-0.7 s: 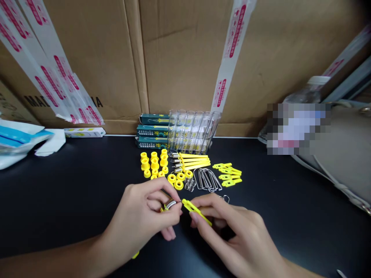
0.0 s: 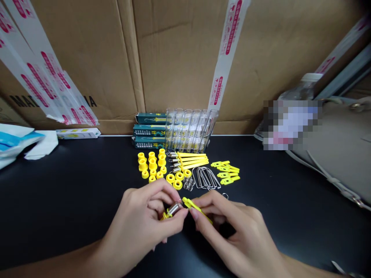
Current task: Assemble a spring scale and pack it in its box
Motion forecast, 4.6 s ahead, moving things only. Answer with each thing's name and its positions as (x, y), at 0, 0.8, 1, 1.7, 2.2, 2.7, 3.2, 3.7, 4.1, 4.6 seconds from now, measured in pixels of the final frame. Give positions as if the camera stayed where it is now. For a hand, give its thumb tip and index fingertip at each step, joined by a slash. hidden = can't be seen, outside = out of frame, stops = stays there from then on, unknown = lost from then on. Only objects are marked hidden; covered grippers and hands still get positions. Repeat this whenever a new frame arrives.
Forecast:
yellow plunger rod with metal spring: (170, 212) (167, 211) (167, 212) (139, 260) (177, 206) (169, 218) (173, 217) (166, 231) (147, 255) (150, 256)
flat yellow plastic tab with holes: (196, 209) (196, 212) (196, 213) (200, 211) (201, 203) (197, 206) (199, 204) (204, 205) (198, 203) (206, 204)
left hand: (185, 209)/(177, 208) (180, 212)/(175, 211) (180, 213)/(176, 214) (179, 190)/(176, 202) (183, 196)/(183, 208) (189, 209)/(183, 206) (175, 193)/(171, 243) (199, 202)/(187, 225) (190, 212)/(172, 213) (191, 207)/(170, 214)
right hand: (193, 212)/(189, 219) (193, 214)/(191, 223) (194, 214)/(192, 225) (196, 211)/(194, 222) (200, 206)/(188, 190) (194, 209)/(184, 191) (194, 208)/(186, 208) (196, 207)/(188, 209) (196, 208)/(185, 202) (198, 203)/(188, 197)

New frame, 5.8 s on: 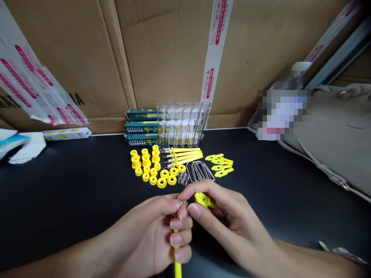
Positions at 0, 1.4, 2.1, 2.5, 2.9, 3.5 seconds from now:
yellow plunger rod with metal spring: (177, 251) outside (168, 242) (166, 258) (158, 244) (169, 240)
left hand: (186, 203)/(181, 218) (191, 221)/(169, 232) (193, 220)/(174, 241) (187, 209)/(179, 229) (181, 202)/(175, 215) (188, 210)/(185, 239)
right hand: (188, 206)/(179, 203) (188, 205)/(184, 210) (186, 200)/(182, 206) (186, 199)/(179, 202) (187, 200)/(180, 203) (201, 204)/(191, 200)

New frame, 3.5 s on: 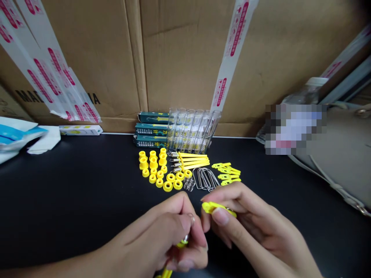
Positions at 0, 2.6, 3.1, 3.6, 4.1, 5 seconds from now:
yellow plunger rod with metal spring: (180, 244) (149, 208) (152, 209) (152, 209) (152, 212) (152, 214)
flat yellow plastic tab with holes: (218, 208) hidden (209, 242) (216, 229) (220, 240) (220, 244)
left hand: (201, 217)/(195, 244) (182, 228)/(189, 239) (175, 232)/(189, 252) (178, 236)/(199, 253) (184, 249)/(188, 277) (178, 246)/(196, 270)

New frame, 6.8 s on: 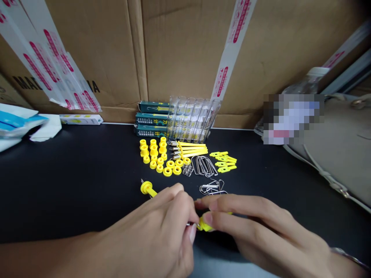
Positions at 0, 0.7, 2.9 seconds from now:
flat yellow plastic tab with holes: (208, 222) (206, 230) hidden

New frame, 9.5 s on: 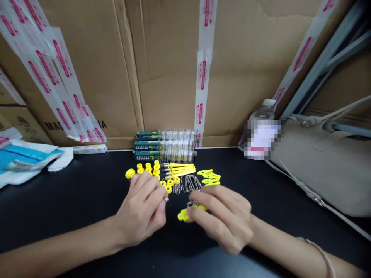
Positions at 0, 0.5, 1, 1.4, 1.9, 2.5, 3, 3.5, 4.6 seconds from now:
yellow plunger rod with metal spring: (131, 175) (130, 178) (135, 177) (136, 177) (137, 179) stops
flat yellow plastic tab with holes: (186, 215) (186, 214) (183, 208) (178, 210) (178, 212) (184, 212) (185, 213) (191, 215) (187, 219)
left hand: (158, 198)/(163, 209) (156, 197)/(161, 207) (158, 199)/(162, 209) (160, 205)/(162, 217) (160, 208)/(165, 219) (161, 208)/(163, 219) (162, 212)/(163, 223) (162, 211)/(165, 222) (164, 215)/(163, 227)
right hand: (200, 216)/(189, 213) (194, 209)/(185, 209) (186, 202)/(180, 202) (185, 207)/(178, 203) (186, 208)/(178, 204) (188, 205)/(179, 205) (188, 206)/(179, 205) (189, 205)/(182, 208) (186, 205)/(181, 214)

